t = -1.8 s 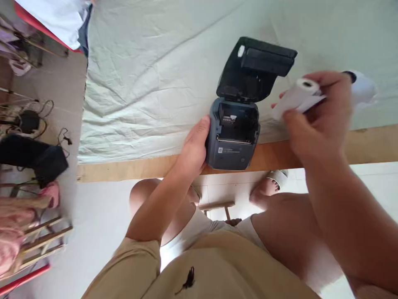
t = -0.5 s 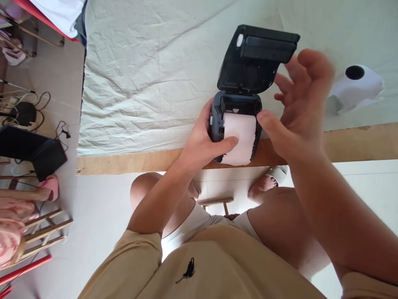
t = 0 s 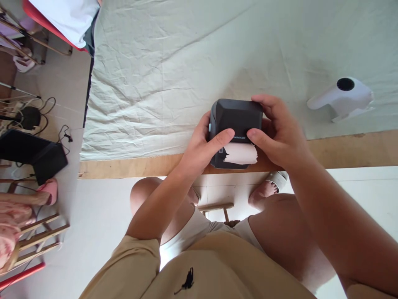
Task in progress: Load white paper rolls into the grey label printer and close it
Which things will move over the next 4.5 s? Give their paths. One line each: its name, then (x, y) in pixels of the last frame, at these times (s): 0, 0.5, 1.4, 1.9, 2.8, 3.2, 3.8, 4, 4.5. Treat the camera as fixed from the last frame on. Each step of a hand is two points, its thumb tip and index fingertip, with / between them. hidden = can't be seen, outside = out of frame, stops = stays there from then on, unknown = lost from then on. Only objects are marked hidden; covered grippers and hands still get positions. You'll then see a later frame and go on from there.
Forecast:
white paper roll with narrow core: (240, 153) (240, 152) (240, 130) (315, 92) (274, 110) stops
white paper roll with wide black core: (337, 95) (337, 95) (337, 95) (337, 95) (337, 95) (324, 100) (315, 103) (339, 92) (252, 116)
left hand: (233, 127)/(227, 115) (214, 107)/(228, 106) (210, 107)/(226, 127) (210, 106)/(224, 120) (208, 108)/(226, 119) (209, 109)/(224, 122) (209, 107)/(223, 120) (208, 107)/(223, 120) (225, 113)/(227, 116)
right hand: (243, 134)/(246, 104) (249, 134)/(251, 104) (243, 124)/(240, 121) (295, 87)/(296, 84) (321, 98)/(360, 53) (300, 114)/(325, 78) (288, 117)/(311, 85) (306, 109)/(360, 68) (248, 119)/(242, 118)

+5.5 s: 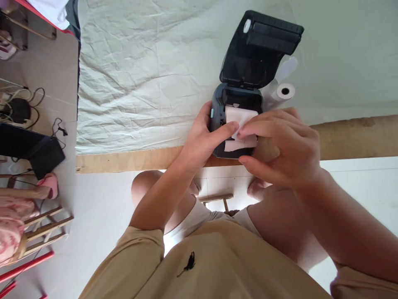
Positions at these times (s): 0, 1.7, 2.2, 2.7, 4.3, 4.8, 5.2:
grey label printer: (236, 116) (242, 125) (237, 122) (239, 123) (240, 118) stops
white paper roll with wide black core: (241, 124) (243, 148) (244, 140) (246, 142) (257, 114) (383, 64) (352, 78)
left hand: (241, 113)/(230, 110) (241, 119)/(234, 109) (235, 107)/(231, 105) (213, 91)/(234, 107) (221, 97)/(231, 111) (217, 99)/(228, 105) (216, 95)/(230, 106)
right hand: (238, 150)/(240, 144) (296, 117)/(315, 96) unknown

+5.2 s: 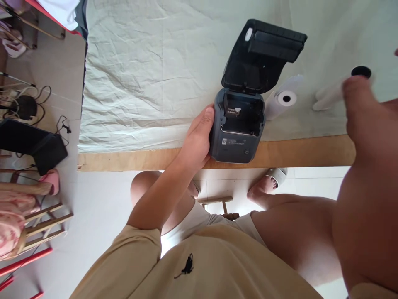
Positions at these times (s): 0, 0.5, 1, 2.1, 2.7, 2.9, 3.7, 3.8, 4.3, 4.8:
white paper roll with narrow core: (281, 102) (278, 107) (282, 106) (257, 109) (237, 127) (239, 127) (241, 143) (243, 144) (235, 144) (241, 122)
left hand: (216, 99)/(230, 110) (215, 103)/(229, 110) (214, 98)/(229, 112) (214, 94)/(231, 113) (235, 108)/(233, 113) (245, 120)/(232, 110) (239, 112)/(234, 110) (234, 106)/(237, 105) (209, 102)/(226, 116) (211, 103)/(230, 114)

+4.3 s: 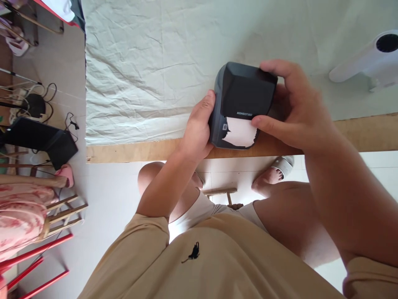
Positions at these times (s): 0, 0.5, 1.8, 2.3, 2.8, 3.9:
white paper roll with narrow core: (240, 131) (246, 108) (313, 69) (297, 71) stops
white paper roll with wide black core: (370, 60) (370, 60) (370, 60) (375, 54) hidden (253, 114)
left hand: (212, 86)/(230, 101) (214, 88)/(234, 98) (217, 85)/(236, 101) (219, 73)/(231, 99) (218, 82)/(230, 104) (252, 108)/(234, 82)
right hand: (249, 122)/(252, 70) (309, 65)/(295, 62) (274, 93)/(295, 70) (337, 69)/(390, 19) unknown

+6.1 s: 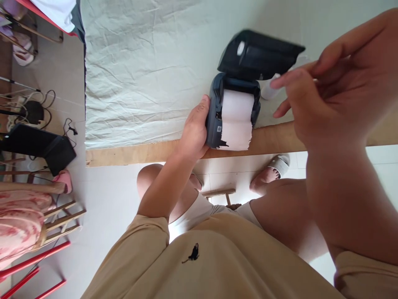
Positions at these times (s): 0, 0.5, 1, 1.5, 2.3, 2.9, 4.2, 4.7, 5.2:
white paper roll with narrow core: (272, 87) (272, 87) (272, 87) (272, 87) (279, 87) (282, 85) (245, 108) (236, 118) (241, 132)
white paper roll with wide black core: (237, 113) (241, 120) (374, 54) (344, 65) (355, 64) stops
left hand: (203, 87)/(220, 109) (214, 82)/(226, 118) (205, 79)/(222, 103) (208, 86)/(224, 103) (214, 88)/(224, 106) (209, 88)/(220, 105) (213, 92)/(223, 110) (240, 111)/(224, 94) (233, 120)/(222, 90)
right hand: (283, 72)/(308, 88) (240, 123)/(240, 105) (352, 45)/(350, 32) (312, 83)/(363, 28) (263, 107)/(271, 80) (266, 105)/(270, 75) (250, 108)/(235, 106) (272, 95)/(290, 52) (247, 102)/(251, 71)

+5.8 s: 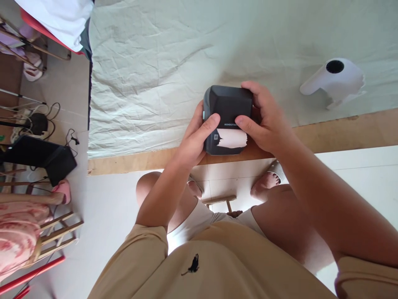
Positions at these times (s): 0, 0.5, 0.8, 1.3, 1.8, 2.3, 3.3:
white paper roll with narrow core: (232, 138) (233, 137) (229, 140) (233, 122) (239, 127) (291, 79) (273, 90)
white paper roll with wide black core: (329, 78) (329, 78) (329, 78) (329, 78) (329, 78) (329, 78) (313, 82)
left hand: (217, 107)/(222, 100) (199, 102)/(217, 115) (199, 104)/(218, 113) (203, 99)/(220, 117) (213, 101)/(217, 122) (206, 101)/(213, 116) (206, 102)/(215, 115)
right hand: (233, 121)/(234, 88) (241, 116)/(244, 94) (238, 133)/(241, 102) (245, 103)/(239, 103) (244, 128)/(231, 109) (262, 89)/(281, 75) (292, 101)/(305, 66)

